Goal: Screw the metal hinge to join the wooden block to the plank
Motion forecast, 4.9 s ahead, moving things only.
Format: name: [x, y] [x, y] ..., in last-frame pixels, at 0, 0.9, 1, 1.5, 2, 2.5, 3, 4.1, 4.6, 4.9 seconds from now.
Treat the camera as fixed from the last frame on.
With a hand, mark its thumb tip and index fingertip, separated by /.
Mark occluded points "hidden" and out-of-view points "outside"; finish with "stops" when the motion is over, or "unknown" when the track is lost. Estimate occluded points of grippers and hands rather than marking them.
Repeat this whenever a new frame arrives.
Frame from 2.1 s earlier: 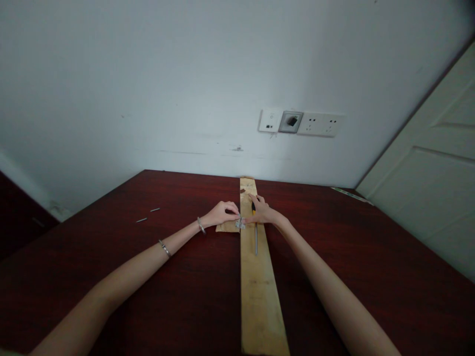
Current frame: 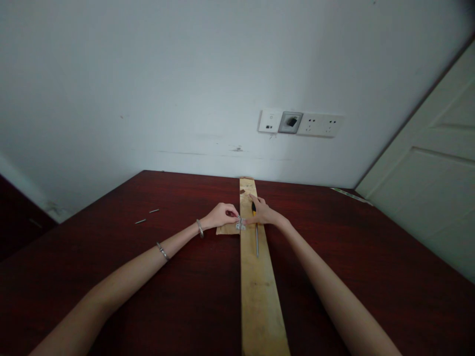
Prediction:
silver screw: [240, 220] [240, 219] [240, 219] [240, 218] [240, 219] [241, 218] [212, 191] [143, 211] stops
left hand: [238, 219]/[238, 220] [239, 218]/[238, 219] [240, 219]/[238, 220] [239, 218]/[239, 220] [238, 218]/[238, 218] [239, 217]/[239, 217] [211, 192]/[211, 192] [146, 210]/[143, 209] [219, 238]/[227, 212] [231, 242]/[234, 218]

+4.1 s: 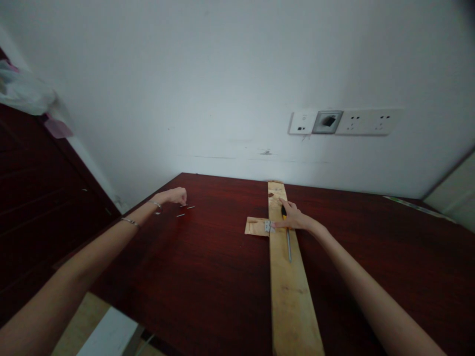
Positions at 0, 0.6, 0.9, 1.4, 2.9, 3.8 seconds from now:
black and yellow screwdriver: [285, 220] [285, 220] [285, 220] [288, 221] [283, 191] [281, 194]
left hand: [185, 205]/[183, 204] [248, 236]/[256, 213] [260, 242]/[263, 219] [257, 237]/[262, 219] [264, 238]/[267, 219] [264, 238]/[268, 221]
right hand: [272, 228]/[280, 198] [271, 227]/[282, 198] [271, 227]/[282, 198] [277, 212]/[288, 199] [283, 186]/[295, 152] [279, 189]/[288, 157]

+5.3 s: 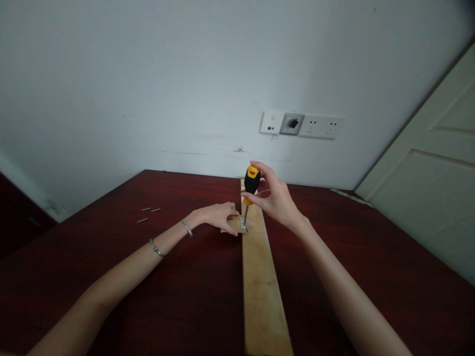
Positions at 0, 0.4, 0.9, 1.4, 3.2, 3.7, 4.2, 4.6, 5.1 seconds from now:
right hand: [246, 195]/[250, 164] [249, 194]/[252, 163] [246, 191]/[245, 164] [243, 186]/[235, 174] [233, 188]/[232, 180] [238, 190]/[232, 181] [236, 190]/[232, 178] [238, 188]/[231, 175] [241, 191]/[230, 172]

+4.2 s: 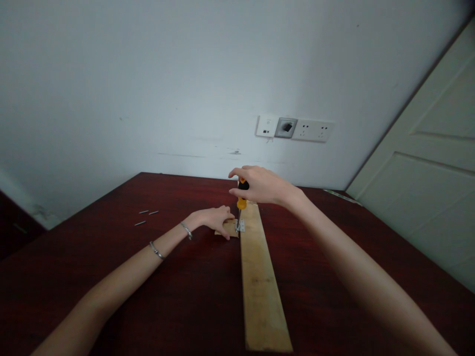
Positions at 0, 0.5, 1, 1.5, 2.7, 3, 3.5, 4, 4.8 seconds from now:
black and yellow screwdriver: [242, 203] [242, 202] [241, 203] [242, 197] [261, 211] [257, 220] stops
silver screw: [237, 228] [237, 229] [237, 228] [235, 223] [131, 218] [124, 227] [124, 228] [119, 226] [119, 226]
right hand: [235, 191]/[231, 179] [237, 189]/[230, 177] [240, 192]/[229, 174] [242, 185]/[232, 165] [253, 196]/[254, 193] [250, 205]/[252, 201] [249, 209]/[251, 203] [249, 214]/[253, 203] [250, 219]/[244, 206]

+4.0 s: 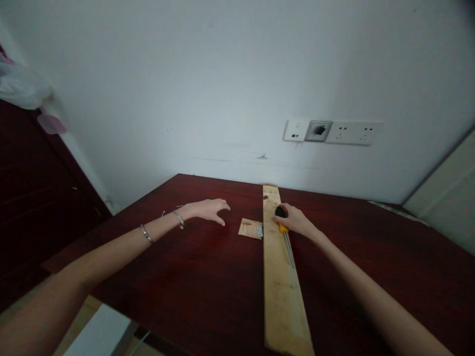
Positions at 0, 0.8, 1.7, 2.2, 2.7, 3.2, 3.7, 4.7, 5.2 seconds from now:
small wooden block: [251, 229] [250, 229] [240, 227] [212, 219] [180, 233] [170, 239] stops
metal hinge: [260, 231] [260, 231] [251, 228] [248, 200] [233, 199] [219, 203] [213, 204] [163, 201] [166, 205]
left hand: [224, 225]/[229, 211] [247, 238]/[254, 222] [234, 234]/[240, 220] [206, 226]/[212, 213] [174, 242]/[182, 227] [181, 234]/[185, 224] [216, 205]/[219, 205] [162, 203]/[164, 207] [167, 206]/[167, 209]
right hand: [274, 217]/[279, 207] [274, 222]/[268, 208] [253, 237]/[247, 229] [244, 203]/[244, 197] [231, 197]/[232, 194] [217, 200]/[218, 197] [211, 201]/[215, 198] [304, 230]/[300, 224] [277, 221]/[280, 214]

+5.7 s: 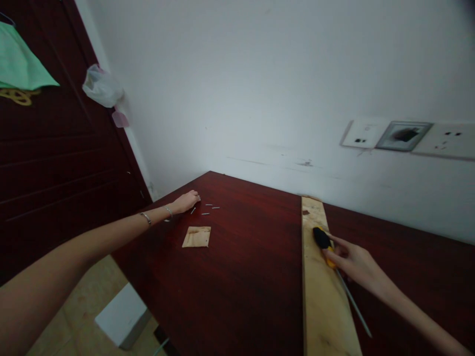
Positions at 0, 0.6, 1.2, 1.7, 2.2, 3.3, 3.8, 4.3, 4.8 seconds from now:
long wooden plank: [322, 278] [330, 294] [336, 283] [307, 234] [247, 181] [239, 188] stops
black and yellow screwdriver: [330, 258] [431, 307] [461, 317] [402, 292] [349, 279] [238, 208] [234, 206] stops
left hand: [198, 200]/[197, 204] [299, 239]/[344, 263] [301, 225]/[333, 242] [261, 201]/[288, 200] [220, 182]/[232, 173] [231, 189]/[238, 184] [237, 190]/[241, 185] [223, 182]/[227, 179] [252, 189]/[255, 185]
right hand: [324, 249]/[323, 236] [411, 285]/[397, 271] [436, 292]/[421, 281] [384, 270]/[370, 260] [337, 264]/[330, 250] [235, 209]/[240, 207] [231, 205]/[238, 202] [235, 204]/[242, 198] [285, 211]/[292, 199]

